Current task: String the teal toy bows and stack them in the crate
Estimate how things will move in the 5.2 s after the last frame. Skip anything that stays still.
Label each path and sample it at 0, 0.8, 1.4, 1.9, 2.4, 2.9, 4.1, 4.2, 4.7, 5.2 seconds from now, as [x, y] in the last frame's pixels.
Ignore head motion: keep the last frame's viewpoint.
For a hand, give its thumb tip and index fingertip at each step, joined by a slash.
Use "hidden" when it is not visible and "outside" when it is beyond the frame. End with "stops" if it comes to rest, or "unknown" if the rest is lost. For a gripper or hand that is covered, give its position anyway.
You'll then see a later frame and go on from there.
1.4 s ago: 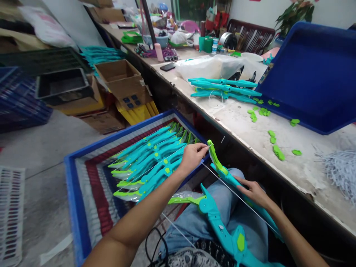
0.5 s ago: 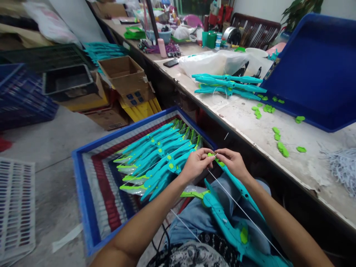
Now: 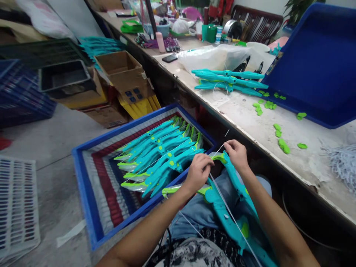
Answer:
teal toy bow: [248, 199] [243, 196] [240, 205] [239, 208] [243, 201] [256, 185] [252, 185] [252, 187] [250, 184] [249, 183]
white bowstring: [234, 220] [232, 218] [237, 220] [233, 228] [222, 236] [243, 208] [234, 207] [234, 207] [233, 204] [235, 202]
left hand: [211, 161]/[214, 163] [209, 156]/[209, 157] [211, 155]/[210, 159] [211, 163]/[211, 165] [209, 167]/[208, 169] [202, 171]/[198, 173] [202, 154]/[203, 152] [203, 151]/[203, 149] [178, 228]/[182, 230] [185, 214]/[193, 213]
right hand: [222, 145]/[221, 148] [210, 157]/[206, 157] [213, 158]/[206, 157] [214, 162]/[210, 164] [225, 158]/[228, 155] [227, 175]/[225, 150] [242, 181]/[244, 167] [245, 194]/[250, 176] [255, 198]/[252, 183] [256, 199]/[253, 184]

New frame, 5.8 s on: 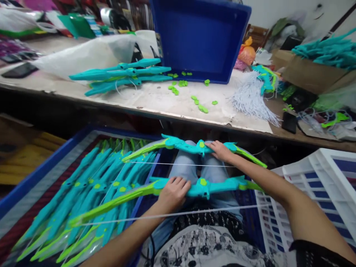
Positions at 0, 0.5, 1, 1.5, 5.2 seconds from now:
teal toy bow: [201, 146] [198, 161] [192, 160] [106, 184] hidden
teal toy bow: [204, 186] [195, 169] [191, 168] [88, 206] hidden
white bowstring: [195, 165] [195, 145] [187, 143] [83, 180] hidden
left hand: [186, 190]/[191, 184] [184, 168]/[191, 154] [181, 161]/[183, 157] [73, 221]/[81, 201] [114, 137]/[116, 136]
right hand: [212, 153]/[205, 144] [204, 156]/[203, 153] [218, 147]/[218, 143] [190, 138]/[190, 133] unknown

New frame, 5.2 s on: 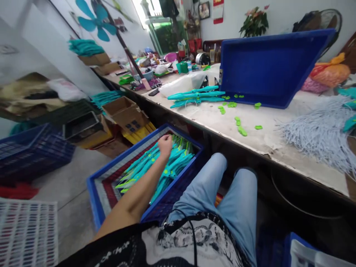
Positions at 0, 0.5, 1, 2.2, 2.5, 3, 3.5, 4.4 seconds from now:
teal toy bow: hidden hidden [201, 183] [205, 161] [205, 163] [218, 165] [222, 166] [231, 169]
teal toy bow: hidden hidden [209, 199] [223, 189] [215, 199] [214, 217] [217, 210] [217, 210]
left hand: [172, 137]/[173, 136] [205, 124]/[218, 97] [219, 198]/[230, 185] [222, 173]/[223, 164] [224, 172]/[224, 164] [237, 177]/[239, 163] unknown

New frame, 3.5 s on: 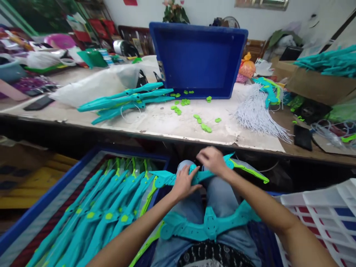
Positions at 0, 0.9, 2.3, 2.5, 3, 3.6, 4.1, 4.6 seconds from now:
teal toy bow: [200, 172] [209, 171] [208, 172] [210, 173] [210, 173] [208, 169] stops
small green plastic cap: hidden [218, 135] [209, 173] [210, 172] [210, 169] hidden hidden hidden
small green plastic cap: hidden hidden hidden hidden [217, 131] [222, 134] [209, 172] [208, 173]
right hand: [198, 159]/[198, 157] [216, 136]/[218, 134] [209, 175]/[207, 162] [208, 148]/[207, 147] [218, 127]/[217, 131] [221, 137]/[219, 135] [211, 177]/[207, 173] [210, 175]/[212, 163]

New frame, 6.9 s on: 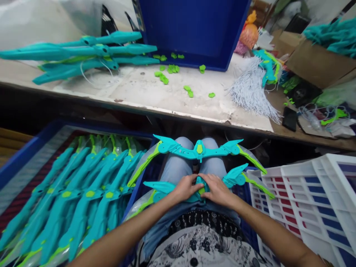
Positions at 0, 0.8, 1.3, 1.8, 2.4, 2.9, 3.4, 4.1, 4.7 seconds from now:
small green plastic cap: [211, 95] [218, 109] [221, 115] [202, 192] [203, 193] [203, 196] [203, 196] [198, 189] [195, 192]
left hand: [203, 184]/[202, 178] [202, 203]/[198, 196] [204, 186]/[199, 188] [204, 184]/[202, 187] [204, 192]/[200, 189] [205, 194]/[199, 190] [205, 194]/[201, 188] [191, 200]/[204, 189] [193, 156]/[194, 144]
right hand: [201, 193]/[197, 176] [216, 102]/[216, 104] [219, 120]/[218, 116] [204, 199]/[201, 194] [202, 197]/[201, 177] [204, 199]/[201, 189] [202, 200]/[199, 180] [205, 158]/[201, 146] [265, 109]/[263, 110]

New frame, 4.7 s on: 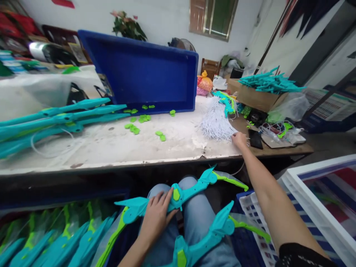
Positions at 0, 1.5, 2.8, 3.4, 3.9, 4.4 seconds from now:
teal toy bow: [176, 196] [171, 201] stops
white bowstring: hidden [241, 178] [254, 204] [251, 204] outside outside
white bowstring: hidden [248, 177] [246, 183] [242, 182] [243, 183] [252, 201]
left hand: [174, 205]/[174, 189] [241, 190]/[237, 191] [266, 242]/[267, 245] [272, 241]/[272, 247] unknown
right hand: [233, 135]/[232, 136] [252, 200]/[247, 197] [276, 244]/[272, 241] [276, 239]/[272, 236] [277, 239]/[275, 241] [269, 219]/[268, 218]

